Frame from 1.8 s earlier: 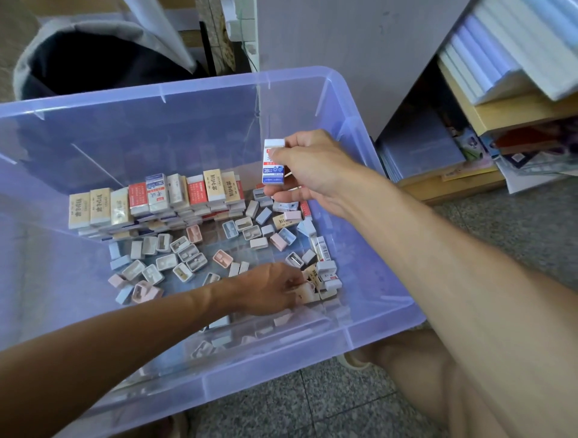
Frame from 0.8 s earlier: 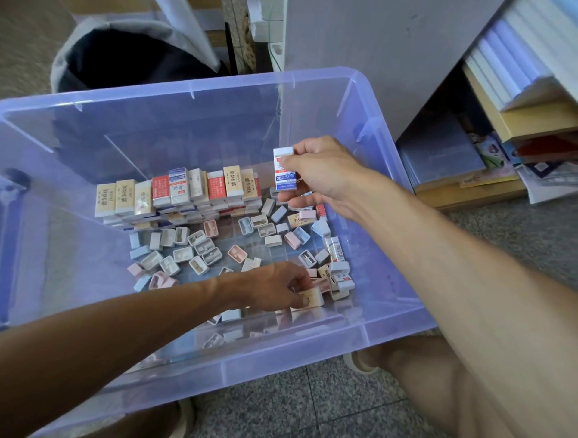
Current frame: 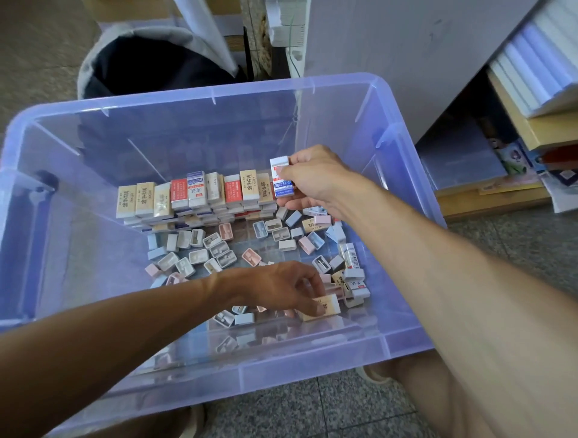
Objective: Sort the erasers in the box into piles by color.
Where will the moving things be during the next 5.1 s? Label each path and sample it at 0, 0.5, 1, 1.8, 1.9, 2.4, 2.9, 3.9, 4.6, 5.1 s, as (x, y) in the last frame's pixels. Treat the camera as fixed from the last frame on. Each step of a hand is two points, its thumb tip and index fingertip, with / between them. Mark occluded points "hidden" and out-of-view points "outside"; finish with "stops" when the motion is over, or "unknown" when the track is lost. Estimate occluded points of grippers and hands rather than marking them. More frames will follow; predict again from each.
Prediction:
blue and white eraser: (282, 177) (234, 184) (229, 184) stops
tan sleeved eraser: (321, 307) (222, 251) (202, 219) (212, 183) stops
small white eraser: hidden hidden (183, 218) (188, 226) (188, 224) (226, 219) (429, 124) (432, 116) (429, 111) (428, 110)
left hand: (323, 311)/(321, 300) (223, 259)/(227, 253) (206, 225)/(201, 218) (193, 229)/(185, 218) (195, 229)/(184, 217) (229, 232)/(219, 218) (328, 220)/(318, 188) (329, 256)/(316, 212) (331, 250)/(334, 227) (345, 249)/(335, 228)
right hand: (281, 172)/(278, 175) (232, 181)/(239, 182) (207, 205)/(215, 222) (210, 172)/(219, 186) (210, 172)/(229, 190) (221, 216)/(221, 223) (423, 115)/(421, 134) (432, 104)/(421, 124) (430, 98)/(421, 118) (429, 97)/(422, 120)

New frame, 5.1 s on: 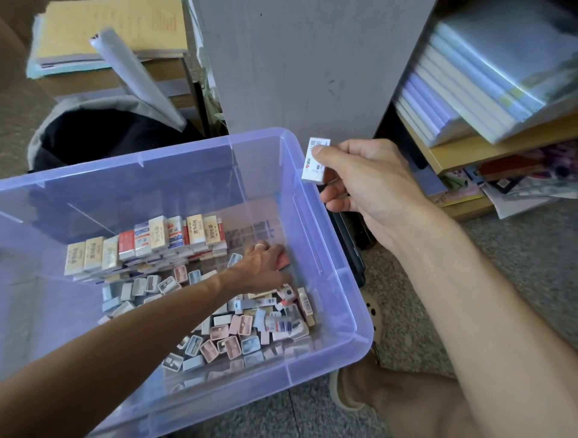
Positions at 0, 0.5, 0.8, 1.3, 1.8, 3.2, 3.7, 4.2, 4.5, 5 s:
small white eraser: (315, 160) (315, 159) (304, 160) (306, 159) (305, 156) (104, 249) (67, 260) stops
tan sleeved eraser: hidden hidden hidden hidden hidden (47, 325) (58, 314) (88, 248) (89, 252) (86, 253)
white and red eraser: hidden hidden hidden hidden hidden hidden hidden (62, 320) (55, 309) (97, 283)
left hand: (294, 279)/(287, 259) (286, 316)/(277, 296) (284, 335)/(280, 296) (303, 329)/(292, 291) (291, 340)/(289, 332) (57, 327)/(70, 312) (59, 320)/(68, 310) (72, 321)/(80, 312) (64, 311)/(68, 308) (119, 297)/(105, 288)
right hand: (315, 149)/(313, 167) (315, 148)/(313, 165) (305, 150)/(302, 167) (307, 150)/(303, 165) (305, 147)/(302, 163) (98, 246)/(103, 255) (50, 267)/(67, 283) (91, 244)/(96, 255) (86, 246)/(113, 247) (84, 287)/(101, 293)

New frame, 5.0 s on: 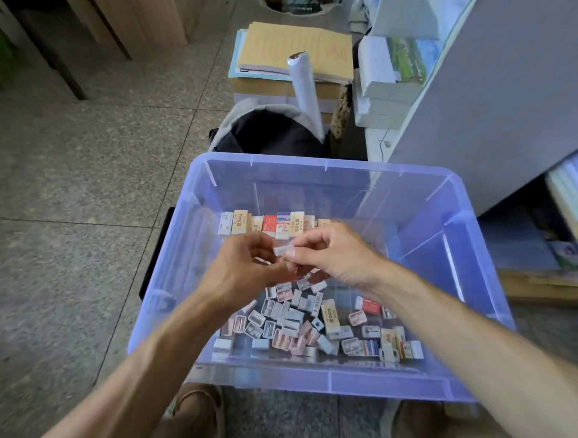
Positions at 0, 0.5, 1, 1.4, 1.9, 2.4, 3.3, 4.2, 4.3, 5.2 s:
white and red eraser: (284, 252) (393, 228) (392, 227) (385, 224) (376, 221) (356, 210) (259, 223) (254, 223) stops
tan sleeved eraser: hidden hidden hidden hidden hidden hidden (241, 252) (272, 219) stops
tan sleeved eraser: hidden hidden hidden hidden hidden hidden hidden (255, 254) (253, 250) (285, 221)
tan sleeved eraser: (331, 316) (331, 316) (320, 331) (332, 341) (329, 342) (313, 289) (227, 272) (239, 255) (237, 251) (245, 247)
left hand: (298, 269)/(282, 258) (339, 315)/(345, 300) (318, 332)/(325, 323) (333, 342)/(330, 331) (333, 354)/(340, 335) (322, 290)/(324, 288) (246, 253)/(249, 251) (250, 255)/(256, 253) (246, 251)/(255, 247) (255, 243)/(250, 239)
right hand: (278, 252)/(283, 260) (395, 217)/(399, 224) (398, 215)/(397, 224) (392, 213)/(391, 221) (381, 210)/(382, 218) (362, 199)/(359, 207) (265, 220)/(266, 224) (271, 216)/(276, 224) (268, 220)/(275, 225) (285, 214)/(290, 220)

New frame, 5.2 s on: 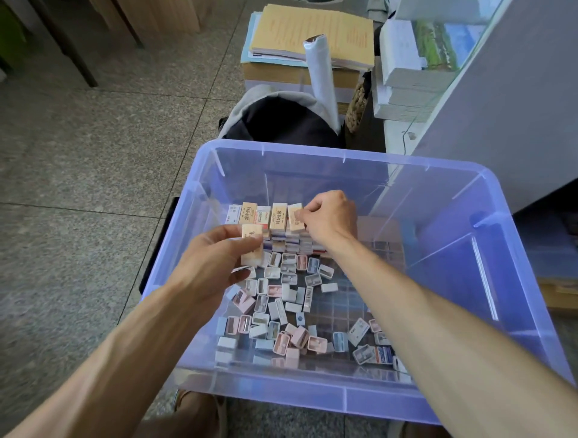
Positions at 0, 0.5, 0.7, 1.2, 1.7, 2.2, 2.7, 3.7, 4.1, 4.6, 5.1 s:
tan sleeved eraser: (252, 244) (288, 247) (331, 244) (414, 212) (434, 211) (438, 214) (437, 214) (434, 218) (433, 217) (391, 214) (298, 217)
red sleeved eraser: (381, 309) (381, 309) (381, 309) (381, 309) (381, 309) (381, 309) (381, 309) (390, 317) (392, 324) (371, 296) (263, 264)
blue and white eraser: (384, 355) (384, 355) (384, 355) (384, 355) (384, 355) (374, 339) (375, 352) (389, 306) (391, 312) (367, 281) (245, 260)
left hand: (262, 239)/(258, 235) (294, 243)/(285, 239) (329, 249)/(321, 242) (324, 297)/(316, 284) (368, 332)/(374, 322) (374, 346)/(368, 346) (380, 359)/(377, 351) (386, 325)/(384, 308) (389, 334)/(385, 321) (371, 311)/(368, 298) (266, 285)/(268, 281)
right hand: (295, 209)/(300, 216) (288, 237)/(287, 247) (331, 229)/(325, 242) (421, 195)/(406, 216) (440, 196)/(427, 216) (441, 198)/(433, 216) (440, 198)/(435, 219) (436, 200)/(435, 223) (436, 200)/(432, 222) (397, 201)/(391, 219) (302, 209)/(301, 221)

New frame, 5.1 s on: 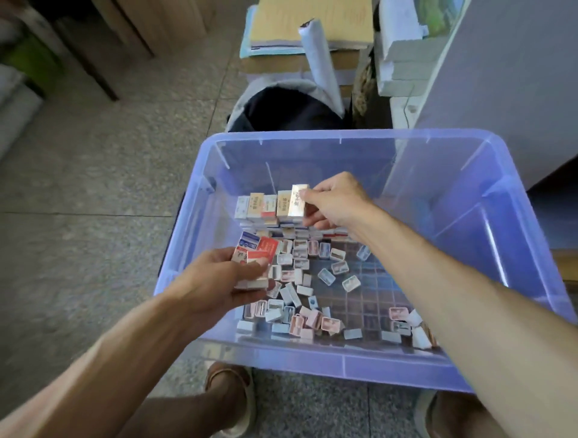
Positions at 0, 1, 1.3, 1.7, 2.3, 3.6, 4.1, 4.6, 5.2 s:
tan sleeved eraser: (298, 200) (238, 207) stops
red sleeved eraser: (266, 247) (254, 230) (257, 204) (251, 204) stops
blue and white eraser: (247, 244) (236, 227) (237, 227) (240, 229) (272, 208) (267, 204) stops
cream eraser with red end: (258, 264) (245, 250) (246, 250) (249, 253) (254, 253) (282, 200) stops
white eraser with barcode: (252, 283) (242, 269) (242, 268) (244, 272) (244, 268) (257, 250) (267, 240) (422, 205) (446, 187)
left hand: (268, 266)/(271, 262) (253, 248)/(259, 244) (254, 245)/(259, 245) (257, 251)/(261, 247) (249, 254)/(258, 248) (262, 262)/(257, 240) (280, 258)/(271, 238) (370, 283)/(367, 273) (412, 330)/(409, 306)
right hand: (302, 193)/(302, 205) (250, 235)/(254, 240) (257, 204)/(263, 208) (251, 190)/(261, 208) (274, 201)/(280, 209) (283, 200)/(288, 206) (274, 237)/(279, 241) (426, 202)/(421, 202) (449, 184)/(446, 185)

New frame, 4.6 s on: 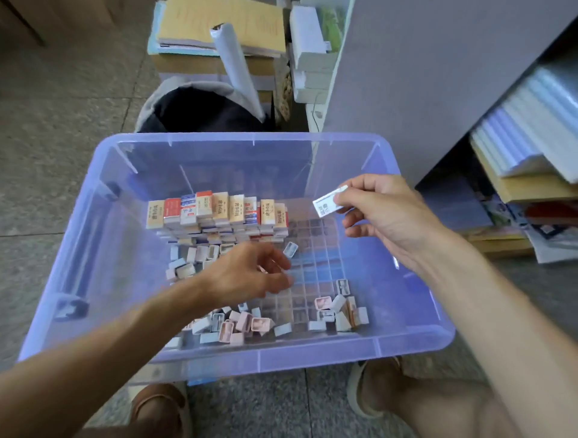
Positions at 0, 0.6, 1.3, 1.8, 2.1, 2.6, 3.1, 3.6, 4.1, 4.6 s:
white eraser with barcode: (331, 201) (348, 185) (348, 179) (348, 177) (345, 178) (332, 176) (250, 190) (220, 202) (213, 200) (213, 200)
tan sleeved eraser: hidden (342, 314) (342, 325) (336, 322) (334, 321) (326, 299) (223, 266) (202, 253) (236, 229) (253, 207)
tan sleeved eraser: hidden (354, 309) (355, 309) (352, 317) (351, 314) (339, 289) (217, 247) (189, 238) (195, 230) (197, 230)
small red and white eraser: hidden hidden hidden (336, 303) (335, 299) (318, 277) (187, 284) (172, 279) (184, 264) (181, 260)
left hand: (294, 278)/(291, 269) (338, 317)/(335, 296) (363, 324)/(359, 302) (338, 313)/(349, 300) (340, 313)/(349, 300) (331, 285)/(332, 282) (212, 251)/(213, 253) (187, 243)/(189, 242) (192, 233)/(196, 234) (192, 229)/(192, 232)
right hand: (335, 198)/(331, 199) (352, 182)/(349, 183) (355, 177)/(349, 178) (356, 176)/(351, 176) (353, 177)/(348, 177) (337, 173)/(334, 173) (248, 187)/(256, 183) (222, 187)/(230, 198) (237, 231)/(239, 229) (253, 203)/(258, 202)

